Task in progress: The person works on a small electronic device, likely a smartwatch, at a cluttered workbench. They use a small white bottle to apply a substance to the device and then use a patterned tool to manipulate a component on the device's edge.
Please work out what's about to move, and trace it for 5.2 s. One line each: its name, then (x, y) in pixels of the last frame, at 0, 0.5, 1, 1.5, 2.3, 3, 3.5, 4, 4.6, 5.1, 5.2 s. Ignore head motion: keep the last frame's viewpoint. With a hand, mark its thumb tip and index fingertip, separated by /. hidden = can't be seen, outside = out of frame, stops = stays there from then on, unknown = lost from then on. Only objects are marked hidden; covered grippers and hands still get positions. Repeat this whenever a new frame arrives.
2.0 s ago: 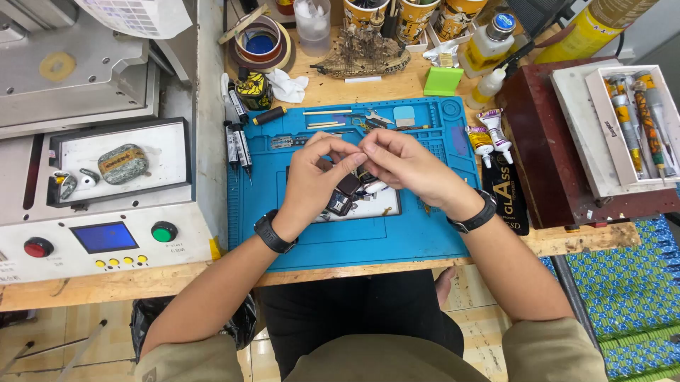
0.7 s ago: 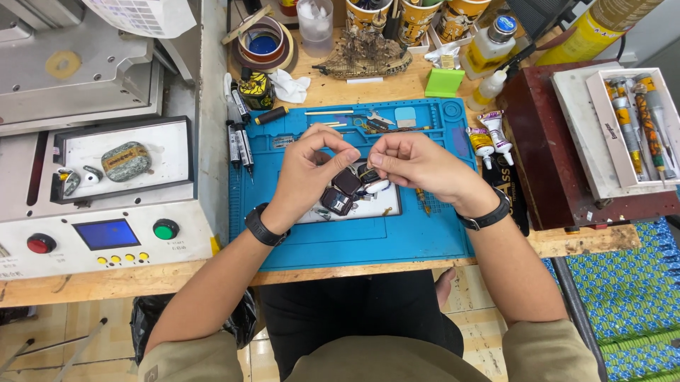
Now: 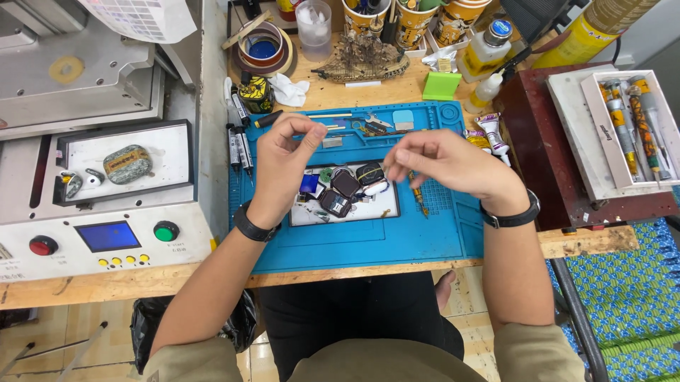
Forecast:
thin wire thread: (356, 146) (365, 167) (360, 161) (371, 169) (359, 314) (364, 324) (372, 331) (371, 330) (370, 327) (373, 328) (376, 326)
yellow glue tube: (479, 141) (479, 141) (479, 141) (479, 141) (479, 141) (479, 141) (479, 141) (479, 141) (479, 141) (465, 123) (464, 109)
purple and white glue tube: (494, 135) (494, 135) (494, 135) (494, 135) (494, 135) hidden hidden hidden hidden (475, 114) (474, 100)
left hand: (323, 125)/(324, 132) (366, 166)/(361, 160) (347, 147)/(346, 147) (366, 169)/(358, 137) (349, 256)/(349, 256) (360, 270)/(359, 270) (366, 272)/(364, 273) (363, 267)/(364, 269) (363, 268)/(367, 269) (368, 269)/(371, 271) (370, 267)/(371, 268)
right hand: (394, 153)/(385, 167) (365, 169)/(360, 175) (371, 157)/(372, 171) (376, 160)/(373, 166) (461, 154)/(486, 134) (472, 149)/(485, 134) (455, 136)/(483, 112) (472, 72)/(494, 75) (459, 60)/(473, 61) (457, 132)/(489, 115) (456, 117)/(487, 102)

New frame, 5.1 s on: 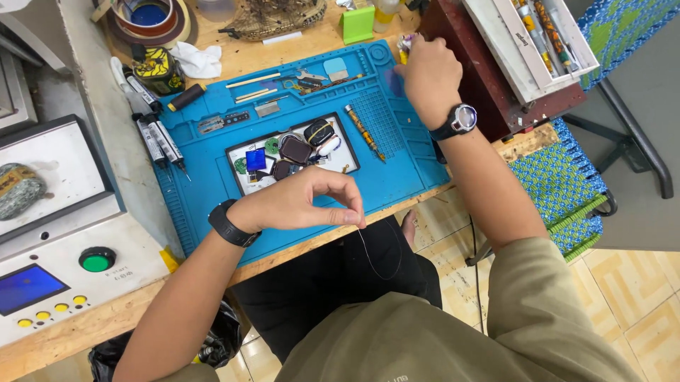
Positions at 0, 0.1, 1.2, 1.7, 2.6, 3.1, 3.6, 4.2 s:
thin wire thread: (380, 276) (382, 273) (398, 265) (395, 267) (392, 275) (388, 275) (387, 266) (381, 256)
black glass screen protector: hidden hidden (445, 120) (434, 113) (413, 121) (409, 128) stops
yellow glue tube: (403, 54) (398, 39) stops
purple and white glue tube: (408, 45) (404, 30) (413, 40) stops
left hand: (359, 221)/(360, 223) (360, 218)/(359, 220) (372, 211)/(370, 208) (373, 213)/(370, 210) (361, 218)/(362, 217) (360, 220)/(361, 218) (365, 213)/(364, 213) (361, 205)/(362, 207)
right hand: (394, 69)/(420, 44) (389, 53)/(415, 31) (437, 152)/(461, 135) (461, 147)/(464, 145) (423, 161)/(427, 160) (397, 102)/(394, 86) unknown

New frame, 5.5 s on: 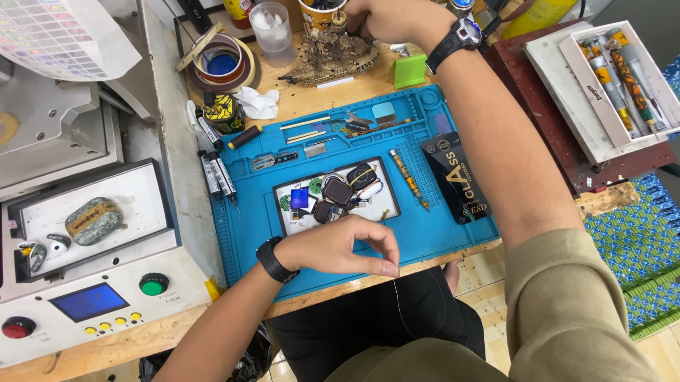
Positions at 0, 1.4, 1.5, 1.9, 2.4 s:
thin wire thread: (408, 329) (422, 340) (423, 340) (423, 349) (428, 353)
small white glue bottle: hidden hidden hidden (415, 126) (419, 140)
left hand: (393, 274)/(396, 272) (401, 276)/(399, 270) (402, 276)/(400, 270) (403, 280)/(402, 273) (402, 287)/(403, 281)

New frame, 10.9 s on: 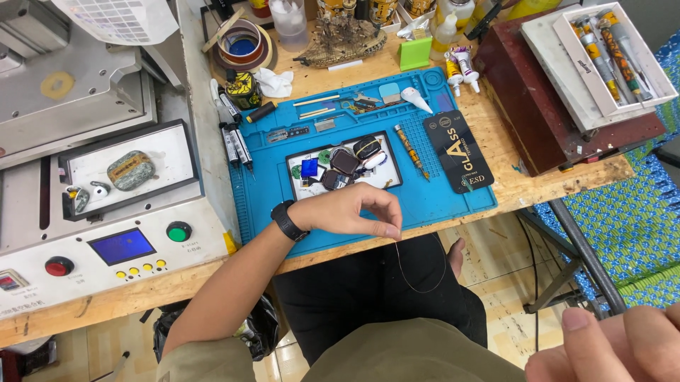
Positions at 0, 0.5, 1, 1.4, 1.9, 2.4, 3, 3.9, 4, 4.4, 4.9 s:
thin wire thread: (421, 292) (423, 292) (424, 284) (419, 275) (426, 266) (407, 221) (383, 201) (388, 207) (389, 208) (389, 209) (379, 191)
left hand: (398, 237)/(400, 232) (397, 238)/(399, 236) (401, 227)/(402, 225) (402, 222)/(403, 220) (407, 221)/(408, 219) (397, 185)/(396, 186) (345, 130)/(351, 134) (349, 129)/(352, 134) (348, 130)/(352, 132) (351, 132)/(350, 135) (353, 127)/(356, 133)

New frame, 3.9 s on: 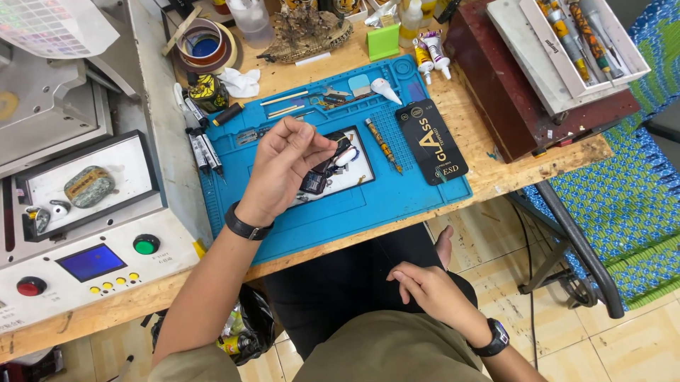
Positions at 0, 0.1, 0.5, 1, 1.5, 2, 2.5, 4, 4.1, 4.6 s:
thin wire thread: (359, 207) (360, 208) (360, 209) (345, 193) (354, 210) (363, 227) (372, 246) (380, 249) (380, 249) hidden
small white glue bottle: (385, 90) (385, 90) (385, 90) (385, 90) (383, 87) (356, 63) (330, 144) (327, 145) (327, 145) (318, 144)
left hand: (307, 131)/(311, 135) (306, 132)/(311, 134) (309, 135)/(309, 137) (311, 128)/(316, 134) (303, 122)/(309, 128) (301, 119)/(307, 127) (328, 146)/(319, 118) (333, 150)/(331, 129) (334, 149)/(333, 130) (329, 144)/(322, 134)
right hand: (398, 274)/(388, 282) (399, 274)/(389, 282) (397, 278)/(392, 288) (417, 161)/(426, 146) (390, 102)/(386, 85) (352, 74)/(351, 55) (334, 155)/(326, 153) (327, 169)/(335, 171) (327, 168)/(338, 170) (323, 164)/(327, 166)

